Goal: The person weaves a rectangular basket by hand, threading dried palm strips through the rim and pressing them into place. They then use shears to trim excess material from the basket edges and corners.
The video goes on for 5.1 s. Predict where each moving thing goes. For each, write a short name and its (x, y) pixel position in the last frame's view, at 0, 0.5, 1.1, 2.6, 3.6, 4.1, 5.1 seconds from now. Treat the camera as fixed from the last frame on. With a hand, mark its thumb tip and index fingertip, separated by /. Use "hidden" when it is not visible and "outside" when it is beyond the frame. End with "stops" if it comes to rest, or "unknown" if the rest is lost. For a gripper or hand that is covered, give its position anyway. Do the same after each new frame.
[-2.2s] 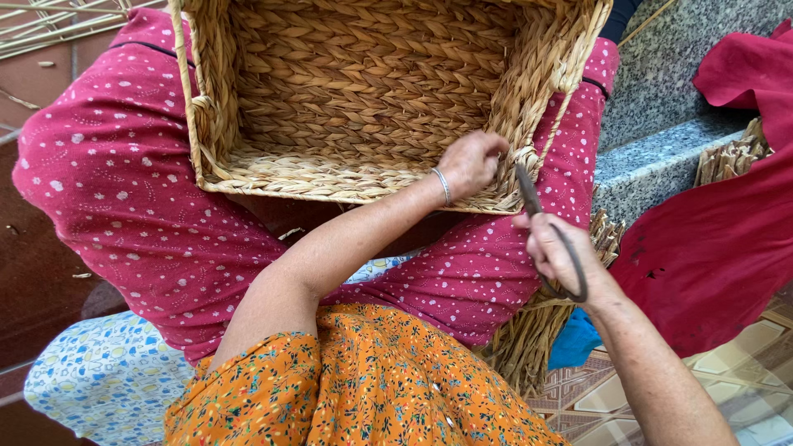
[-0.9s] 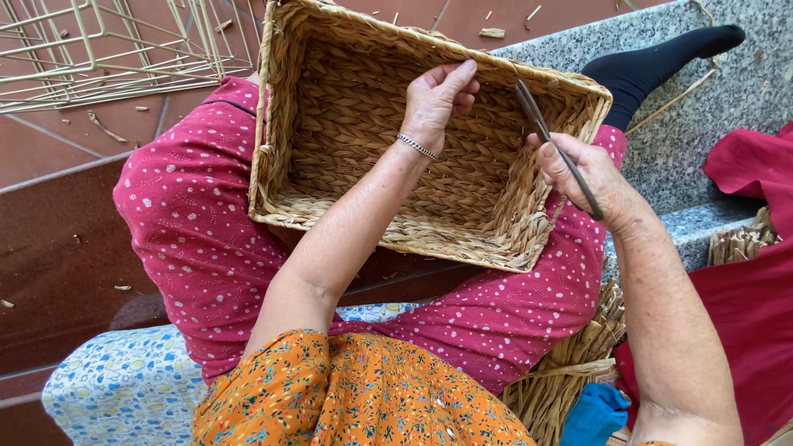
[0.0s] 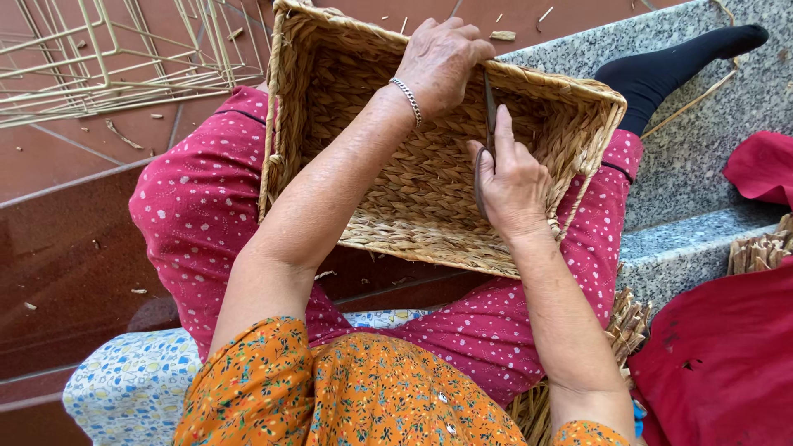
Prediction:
rectangular woven basket: (428, 146) (425, 145) (425, 156) (415, 160) (409, 161) (409, 164) hidden
dark metal shears: (487, 139) (481, 130) (509, 166) (505, 100) (490, 104) (478, 106) (531, 171)
left hand: (465, 67)/(486, 54) (461, 67)/(485, 48) (414, 79)/(417, 78) (431, 80)/(440, 83) (429, 87)/(438, 95) (428, 89)/(436, 95) unknown
right hand: (474, 145)/(506, 100) (467, 130)/(503, 89) (490, 177)/(502, 145) (478, 124)/(496, 97) (455, 122)/(481, 111) (443, 120)/(475, 113) (512, 189)/(512, 174)

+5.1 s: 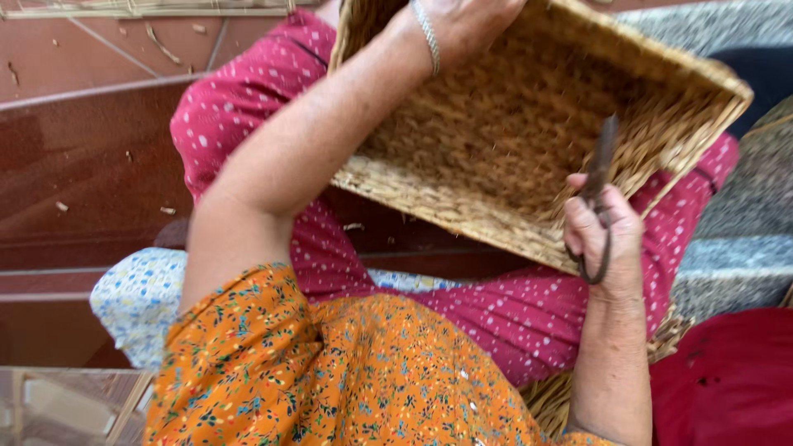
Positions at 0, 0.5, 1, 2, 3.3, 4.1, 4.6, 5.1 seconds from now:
rectangular woven basket: hidden hidden hidden (538, 131) (533, 132) (528, 150) (531, 153) (533, 153)
dark metal shears: (596, 192) (612, 222) (576, 221) (523, 237) hidden (500, 337) (483, 318) (475, 318)
right hand: (569, 209)/(572, 191) (587, 226)/(590, 210) (553, 243)/(567, 191) (499, 244)/(514, 212) unknown

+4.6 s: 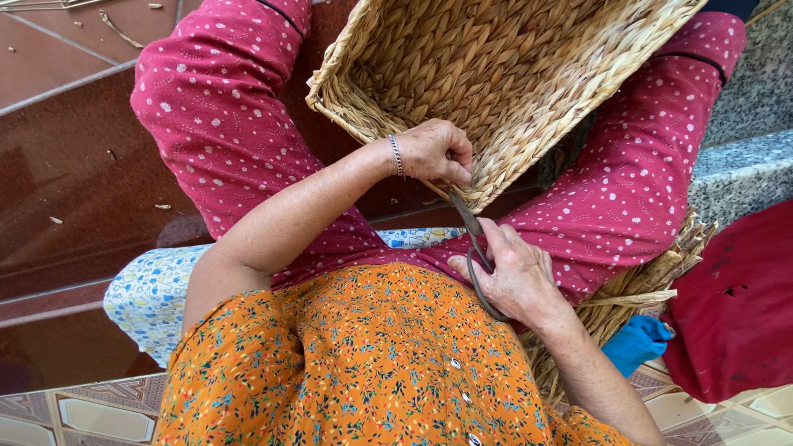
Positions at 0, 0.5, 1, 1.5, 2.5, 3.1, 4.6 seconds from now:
rectangular woven basket: (496, 52) (497, 51) (497, 49) (496, 56) (522, 17) (533, 31) outside
dark metal shears: (476, 242) (467, 243) (466, 243) (560, 240) (544, 213) (459, 107) (430, 10)
left hand: (464, 184)/(461, 174) (471, 191)/(468, 181) (481, 174)/(482, 166) (429, 197)/(439, 182) (441, 202)/(440, 183) (394, 75)/(387, 67) (402, 35)/(410, 36)
right hand: (452, 263)/(478, 218) (444, 256)/(464, 213) (452, 242)/(459, 223) (551, 239)/(546, 221) (543, 207)/(526, 190) (464, 89)/(434, 92) (416, 31)/(421, 11)

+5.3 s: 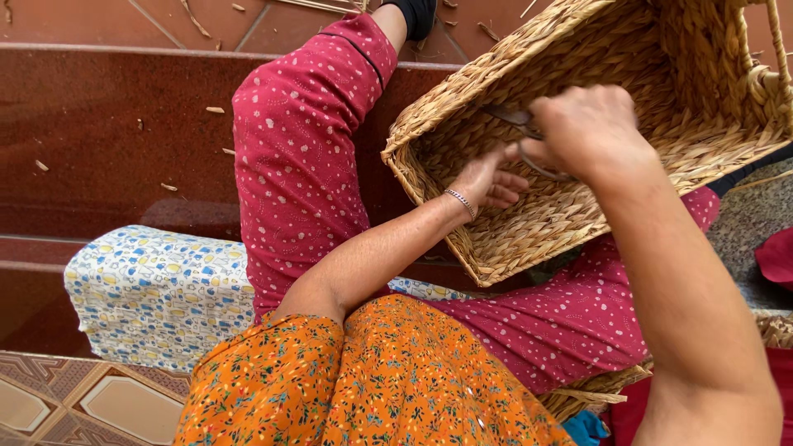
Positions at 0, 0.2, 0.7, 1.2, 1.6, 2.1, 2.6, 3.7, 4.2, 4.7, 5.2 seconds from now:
rectangular woven basket: (595, 118) (592, 122) (612, 154) (609, 158) (749, 240) (568, 108) (535, 106) (546, 130) (596, 118) (608, 157) (631, 166)
dark metal shears: (535, 130) (592, 165) (668, 307) (658, 300) (666, 308) (688, 297) (747, 247) (748, 113) outside (742, 233) (756, 251)
left hand: (502, 148)/(513, 155) (516, 175)/(520, 175) (468, 258)/(482, 220) (501, 261)/(484, 244) (675, 180)/(629, 197) (422, 91)/(451, 88) (397, 111)/(427, 110) (383, 87)/(415, 82) (416, 66)/(455, 47) (409, 81)/(445, 71) (449, 97)/(467, 85)
right hand: (525, 153)/(558, 132) (567, 183)/(597, 146) (703, 323)/(661, 304) (689, 315)/(654, 280) (698, 321)/(665, 301) (719, 311)/(694, 275) (760, 239)/(760, 225) (735, 94)/(761, 80) outside/(788, 129) (763, 225)/(738, 188) (774, 254)/(753, 214)

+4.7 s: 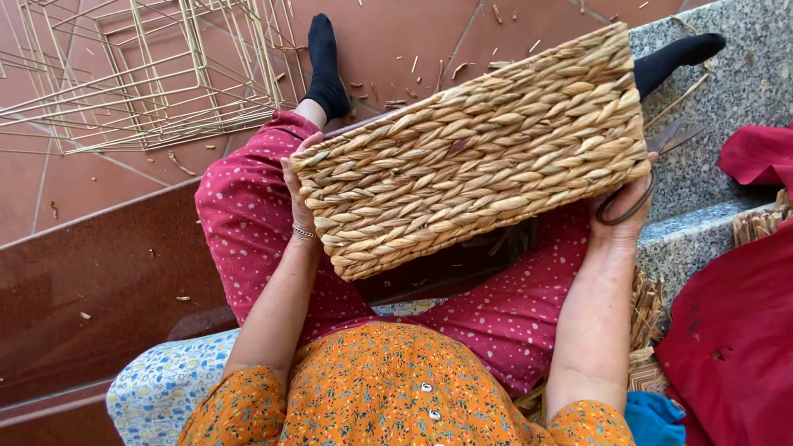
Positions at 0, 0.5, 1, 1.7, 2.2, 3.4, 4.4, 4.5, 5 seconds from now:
rectangular woven basket: (477, 151) (492, 152) (497, 146) (496, 152) (507, 158) (511, 170) (466, 130) (465, 123) (472, 131)
dark metal shears: (644, 167) (673, 178) (664, 185) (645, 197) (644, 200) (614, 234) (583, 165) (554, 180) (552, 209)
left hand: (280, 159)/(317, 138) (300, 162)/(316, 146) (325, 157)/(316, 140) (356, 135)/(354, 138) (360, 128)/(356, 131) (373, 189)/(382, 190) (430, 209)/(423, 210) (441, 218)/(434, 219) (440, 231)/(439, 229)
right hand: (654, 154)/(622, 128) (683, 176)/(658, 144) (670, 176)/(652, 146) (658, 190)/(631, 176) (650, 192)/(636, 174) (614, 213)/(612, 188) (569, 151)/(571, 146) (548, 158)/(549, 156) (531, 207)/(542, 180)

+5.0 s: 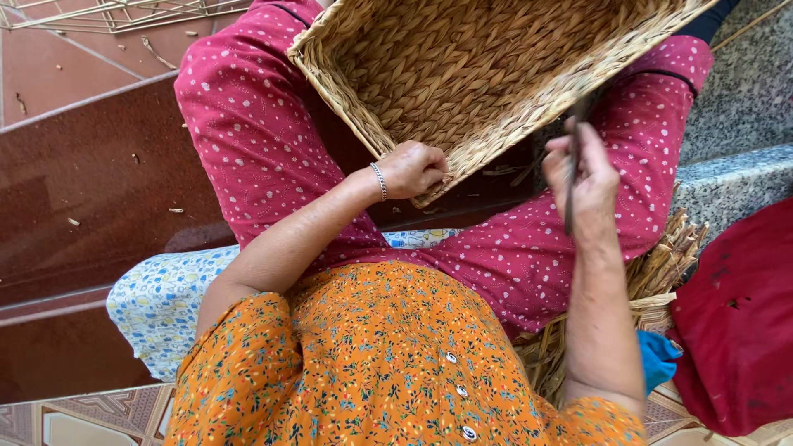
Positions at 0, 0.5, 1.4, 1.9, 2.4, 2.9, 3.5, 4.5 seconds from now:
rectangular woven basket: (489, 56) (498, 63) (497, 64) (484, 62) (473, 72) (450, 79) (468, 75) (488, 60)
dark metal shears: (574, 155) (510, 195) (516, 183) (617, 195) (624, 174) (590, 146) (627, 193) (607, 175)
left hand: (441, 173)/(440, 172) (448, 179)/(444, 176) (429, 138)/(432, 133) (448, 208)/(453, 176) (506, 161)/(500, 142) (609, 74)/(594, 78) (556, 91)/(558, 86) (581, 134)/(575, 132)
right hand: (550, 151)/(566, 121) (494, 229)/(496, 170) (507, 199)/(531, 178) (617, 185)/(597, 182) (676, 167)/(592, 155) (639, 126)/(560, 147) (667, 182)/(599, 166) (639, 167)/(584, 156)

